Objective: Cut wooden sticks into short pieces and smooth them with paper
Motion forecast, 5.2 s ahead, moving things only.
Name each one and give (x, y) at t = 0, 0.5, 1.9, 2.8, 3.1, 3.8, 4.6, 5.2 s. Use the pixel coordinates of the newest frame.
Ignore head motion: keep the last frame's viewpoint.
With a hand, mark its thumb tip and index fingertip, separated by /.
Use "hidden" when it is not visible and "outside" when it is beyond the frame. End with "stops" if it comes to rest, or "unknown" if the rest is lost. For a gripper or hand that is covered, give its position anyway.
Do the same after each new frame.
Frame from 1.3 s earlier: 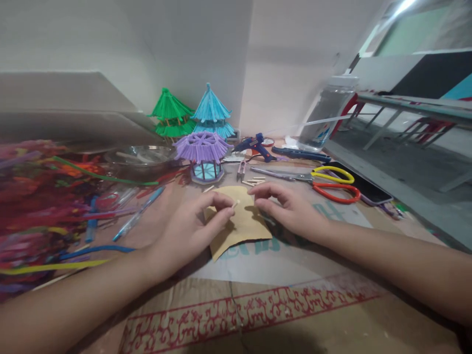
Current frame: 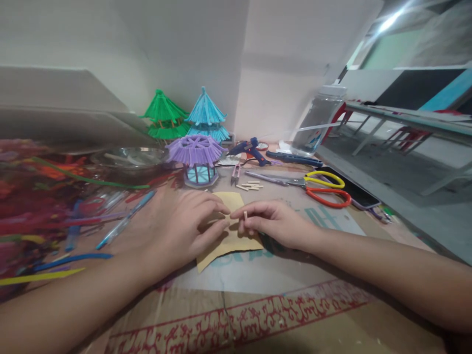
short wooden stick: (246, 216) (239, 229) (237, 223) (237, 226) (237, 226) (235, 234) (237, 226) (237, 228)
left hand: (229, 220)/(229, 218) (234, 227)/(236, 232) (229, 227)/(227, 238) (236, 228)/(231, 228) (233, 227)/(230, 229) (229, 232)/(227, 238) (236, 228)/(229, 231) (236, 229)/(230, 232)
right hand: (239, 225)/(233, 224) (238, 230)/(236, 242) (238, 227)/(230, 234) (237, 230)/(231, 235) (238, 230)/(234, 234) (235, 236)/(234, 240) (238, 228)/(235, 235) (237, 230)/(238, 239)

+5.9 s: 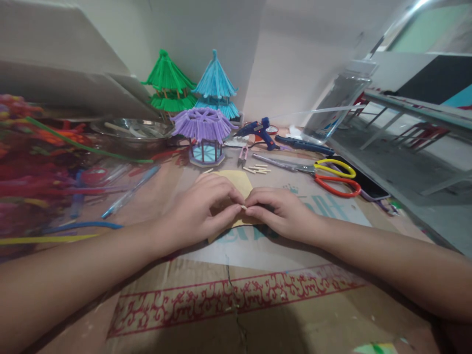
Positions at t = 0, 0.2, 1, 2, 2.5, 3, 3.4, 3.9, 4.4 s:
short wooden stick: (243, 207) (244, 207) (246, 199) (252, 214) (255, 210) (254, 193) (254, 195) (252, 213) (255, 195)
left hand: (241, 207)/(238, 210) (242, 207)/(238, 209) (239, 199)/(234, 203) (235, 215)/(235, 197) (236, 220)/(236, 200) stops
right hand: (244, 209)/(242, 217) (244, 210)/(242, 217) (249, 201)/(240, 194) (249, 212)/(247, 220) (250, 205)/(250, 213) (250, 202)/(250, 209) (250, 202)/(251, 209) (251, 205)/(249, 213) (253, 194)/(252, 202)

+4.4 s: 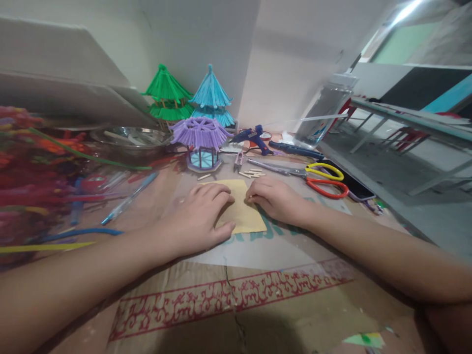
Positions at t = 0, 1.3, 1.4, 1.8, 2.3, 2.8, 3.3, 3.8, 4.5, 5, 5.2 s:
short wooden stick: (251, 198) (248, 197) (254, 194) (245, 211) (251, 205) hidden hidden hidden hidden (248, 198) (250, 197)
right hand: (249, 197)/(248, 205) (248, 201)/(250, 198) (249, 199)/(250, 194) (248, 205)/(244, 212) (246, 209)/(249, 212) (246, 207)/(247, 214) (244, 209)/(247, 217) (244, 208)/(246, 214) (244, 213)/(245, 219) (247, 199)/(250, 196) (248, 199)/(243, 197)

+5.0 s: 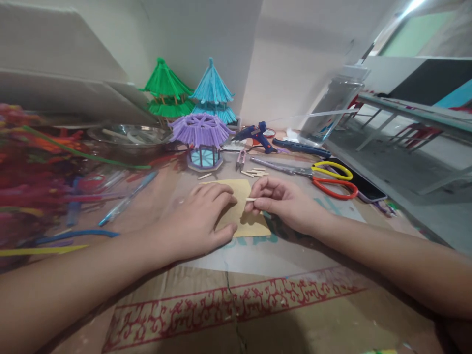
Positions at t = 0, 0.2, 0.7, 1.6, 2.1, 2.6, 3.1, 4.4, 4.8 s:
short wooden stick: (251, 200) (253, 198) (258, 201) (249, 214) (254, 221) (249, 205) (250, 211) hidden hidden
left hand: (234, 223)/(233, 206) (234, 223)/(233, 207) (235, 224)/(234, 206) (235, 223)/(235, 205) (237, 225)/(235, 205) (237, 224)/(235, 205) (236, 224)/(234, 204) (233, 238)/(238, 215) (234, 237)/(238, 214)
right hand: (250, 201)/(253, 197) (251, 201)/(245, 199) (258, 199)/(255, 208) (249, 206)/(248, 213) (249, 218)/(250, 228) (249, 207)/(248, 216) stops

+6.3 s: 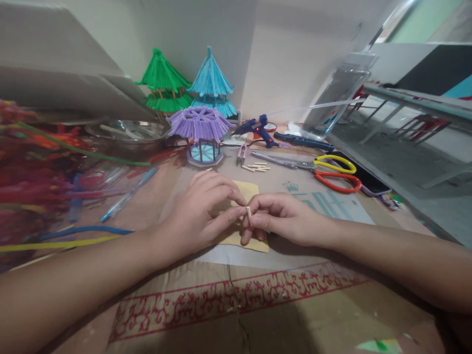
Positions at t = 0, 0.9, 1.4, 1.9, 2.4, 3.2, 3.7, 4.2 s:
short wooden stick: (249, 213) (252, 203) hidden hidden hidden hidden hidden hidden
yellow sandpaper sheet: (237, 213) (237, 213) (237, 217) (239, 228) stops
left hand: (244, 208)/(242, 209) (244, 208)/(236, 214) (238, 223)/(237, 201) (242, 236)/(244, 215) stops
right hand: (245, 220)/(249, 227) (248, 214)/(246, 203) (261, 184)/(258, 193) (251, 205)/(246, 208) (250, 200)/(249, 206) (249, 207)/(248, 215) (247, 203)/(247, 210) (245, 207)/(246, 213)

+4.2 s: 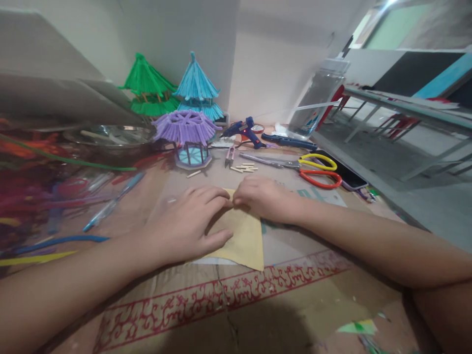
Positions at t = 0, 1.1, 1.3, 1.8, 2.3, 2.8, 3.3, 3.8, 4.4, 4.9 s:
yellow sandpaper sheet: (229, 225) (232, 209) stops
left hand: (231, 232)/(230, 213) (227, 225)/(226, 203) (227, 225)/(227, 204) (227, 225)/(227, 203) (227, 206)/(228, 209) (230, 209)/(228, 206) (232, 212)/(233, 203) (229, 204)/(224, 210) (233, 212)/(234, 215) (231, 211)/(231, 215)
right hand: (233, 208)/(235, 213) (234, 202)/(234, 207) (234, 203)/(234, 208) (237, 193)/(238, 198) (239, 195)/(244, 196) (228, 217)/(232, 220) (224, 217)/(233, 223) (231, 211)/(236, 205) (242, 190)/(237, 200) (238, 195)/(236, 204)

